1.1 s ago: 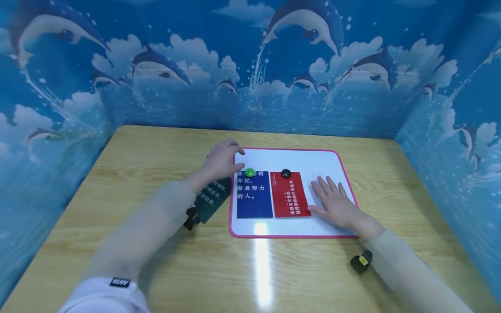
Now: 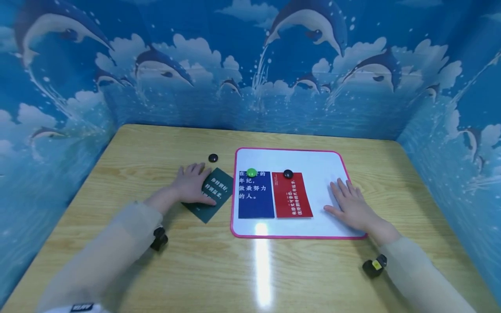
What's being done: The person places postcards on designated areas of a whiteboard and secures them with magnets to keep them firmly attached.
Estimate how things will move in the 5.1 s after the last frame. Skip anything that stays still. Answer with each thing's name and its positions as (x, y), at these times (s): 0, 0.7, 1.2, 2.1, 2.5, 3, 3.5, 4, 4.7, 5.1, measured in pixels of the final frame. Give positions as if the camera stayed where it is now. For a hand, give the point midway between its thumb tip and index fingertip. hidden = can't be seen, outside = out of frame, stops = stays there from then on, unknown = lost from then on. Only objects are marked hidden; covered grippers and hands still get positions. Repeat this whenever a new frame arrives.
dark green postcard: (209, 195) (208, 187) (207, 187) (206, 186) (205, 186) (203, 185) (196, 174) (205, 166) (226, 161) (238, 161)
left hand: (212, 184) (199, 183) (195, 184) (194, 177) (192, 177) (187, 178) (179, 170) (187, 162) (209, 162) (221, 162)

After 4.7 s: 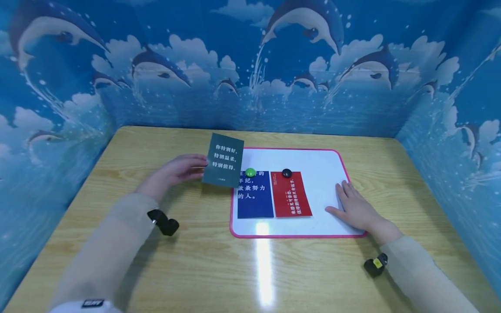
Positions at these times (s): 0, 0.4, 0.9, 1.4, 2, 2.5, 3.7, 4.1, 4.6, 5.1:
dark green postcard: (224, 161) (235, 161) (256, 164) (278, 171) (305, 176) (312, 183) (316, 190) stops
left hand: (207, 162) (219, 162) (240, 165) (263, 170) (291, 173) (300, 181) (259, 158) (241, 154) (219, 151) (216, 149)

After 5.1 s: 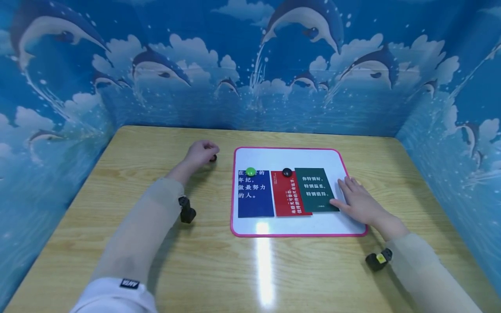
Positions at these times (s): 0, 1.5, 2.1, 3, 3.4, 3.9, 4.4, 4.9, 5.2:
black round magnet: (213, 158) (212, 156) (212, 156) (210, 156) (209, 157) (210, 154) (221, 152) (232, 150) (246, 149)
left hand: (217, 149) (214, 152) (212, 156) (209, 156) (209, 157) (209, 155) (220, 152) (231, 150) (246, 149)

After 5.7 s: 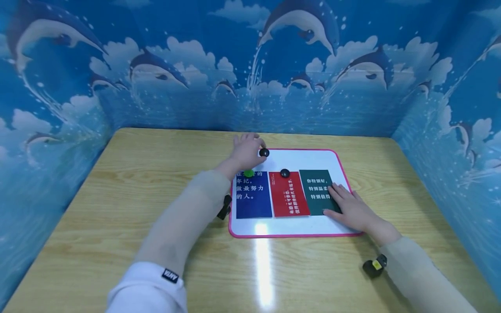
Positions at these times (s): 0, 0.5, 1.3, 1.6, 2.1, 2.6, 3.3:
black round magnet: (264, 153) (280, 158) (306, 164) (319, 168) hidden hidden hidden
left hand: (265, 153) (282, 158) (307, 163) (319, 166) (326, 169) (324, 167) (321, 170)

